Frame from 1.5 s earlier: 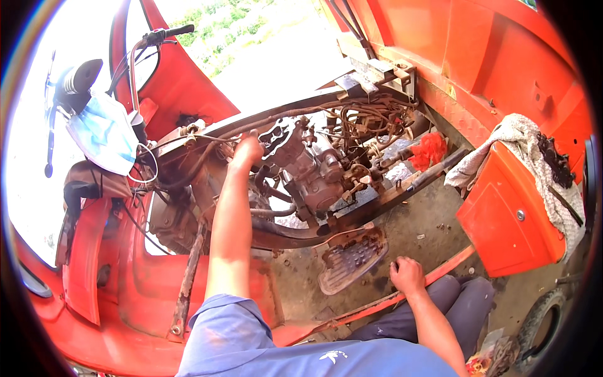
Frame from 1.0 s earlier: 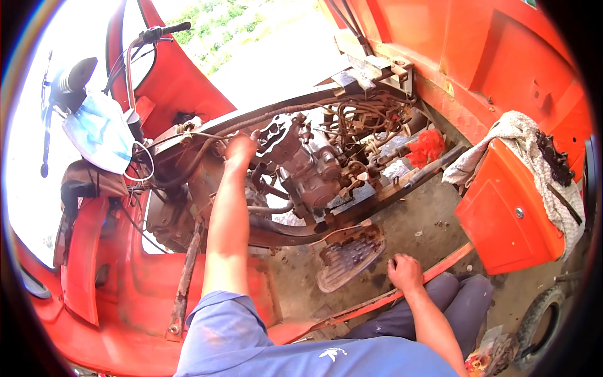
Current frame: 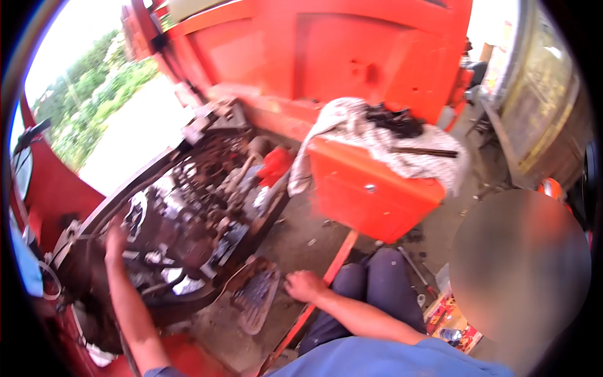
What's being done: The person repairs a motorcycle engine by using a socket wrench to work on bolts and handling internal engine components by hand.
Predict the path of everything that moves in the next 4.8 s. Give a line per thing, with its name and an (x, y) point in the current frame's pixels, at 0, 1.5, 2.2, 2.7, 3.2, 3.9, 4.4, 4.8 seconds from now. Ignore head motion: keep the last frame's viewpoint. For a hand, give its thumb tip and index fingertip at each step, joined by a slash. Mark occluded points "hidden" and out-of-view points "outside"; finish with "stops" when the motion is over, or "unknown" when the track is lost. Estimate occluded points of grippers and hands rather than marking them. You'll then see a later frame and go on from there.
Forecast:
deep metal socket: hidden (125, 220) (122, 219) hidden hidden hidden (297, 162) (312, 155)
left hand: (124, 225)/(121, 214) (125, 223)/(118, 223) (124, 218)/(117, 224) (132, 233)/(129, 232) (135, 234)/(130, 234) (141, 218)/(145, 228) (291, 143)/(300, 135) (397, 150)/(402, 135)

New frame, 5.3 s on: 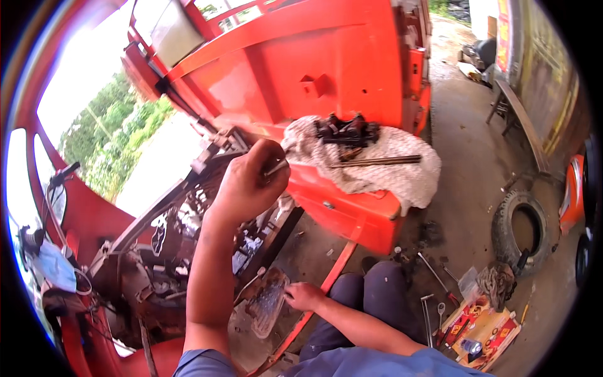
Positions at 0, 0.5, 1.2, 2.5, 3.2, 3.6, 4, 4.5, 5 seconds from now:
deep metal socket: (276, 168) (163, 247) (155, 224) (158, 222) (157, 224) (160, 223) (158, 224) stops
left hand: (287, 169)/(280, 157) (171, 244)/(170, 245) (162, 222)/(163, 218) stops
right hand: (284, 295)/(288, 293) (291, 292)/(295, 290) (291, 292)/(295, 290) (294, 290)/(301, 289) stops

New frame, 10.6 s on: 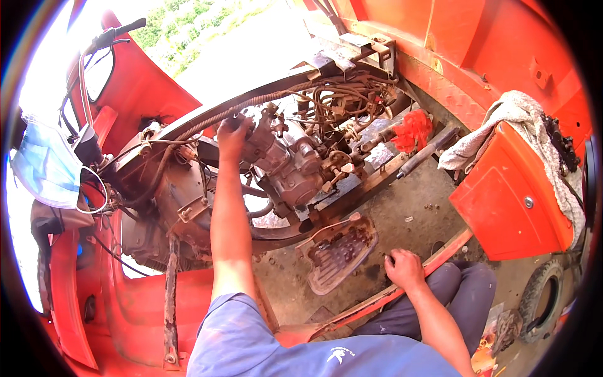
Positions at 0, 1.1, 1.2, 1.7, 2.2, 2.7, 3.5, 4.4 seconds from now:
deep metal socket: (235, 121) (241, 118) (238, 120) (238, 118) (240, 119) (233, 124) (240, 121) (224, 136)

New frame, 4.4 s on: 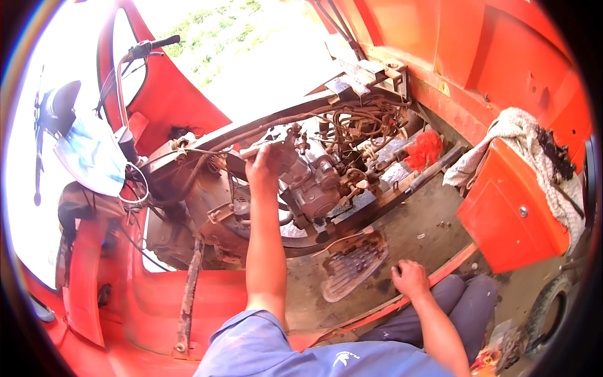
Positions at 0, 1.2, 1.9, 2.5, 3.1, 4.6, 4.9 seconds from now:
deep metal socket: (252, 151) (420, 261) (414, 260) (417, 260) (413, 261) (488, 288) (489, 299)
left hand: (270, 147)/(270, 142) (271, 141)/(273, 150) (268, 148)/(268, 152) (272, 147)/(271, 149) (271, 143)/(269, 147) (468, 291)/(470, 288) (470, 298)/(470, 284)
right hand: (394, 268)/(400, 268) (411, 258)/(412, 254) (408, 258)/(408, 253) (411, 257)/(412, 252) (408, 257)/(409, 252) (497, 283)/(492, 282) (501, 295)/(495, 297)

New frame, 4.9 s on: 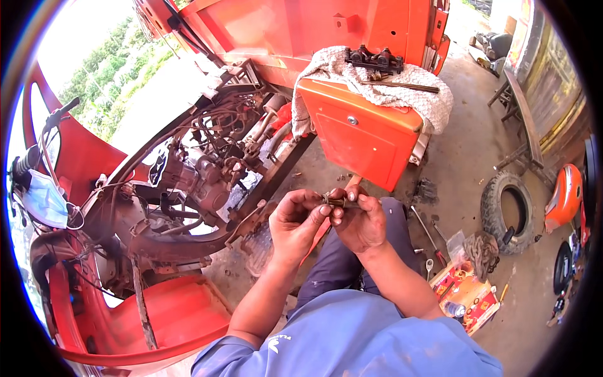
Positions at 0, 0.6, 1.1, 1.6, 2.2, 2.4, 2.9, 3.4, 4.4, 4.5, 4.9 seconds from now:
deep metal socket: (351, 204) (376, 212) (397, 199) (371, 206) (314, 197) (209, 168) hidden hidden hidden hidden hidden
dark engine bolt: (330, 200) (334, 216) (319, 171) (362, 68) hidden hidden hidden hidden hidden hidden hidden
left hand: (325, 209)/(317, 197) (325, 223)/(322, 208) (318, 176)/(316, 166) (355, 74)/(359, 61) (298, 196)/(299, 186) (202, 171)/(204, 168) (148, 163)/(146, 162) (155, 160)/(155, 157) (155, 162)/(156, 154) (155, 155)/(156, 153) (155, 156)/(154, 155)
right hand: (365, 196)/(356, 199) (365, 213)/(353, 216) (418, 185)/(383, 178) (361, 212)/(361, 206) (312, 207)/(310, 199) (307, 203)/(307, 197) (305, 202)/(310, 202) (309, 200)/(315, 201) unknown

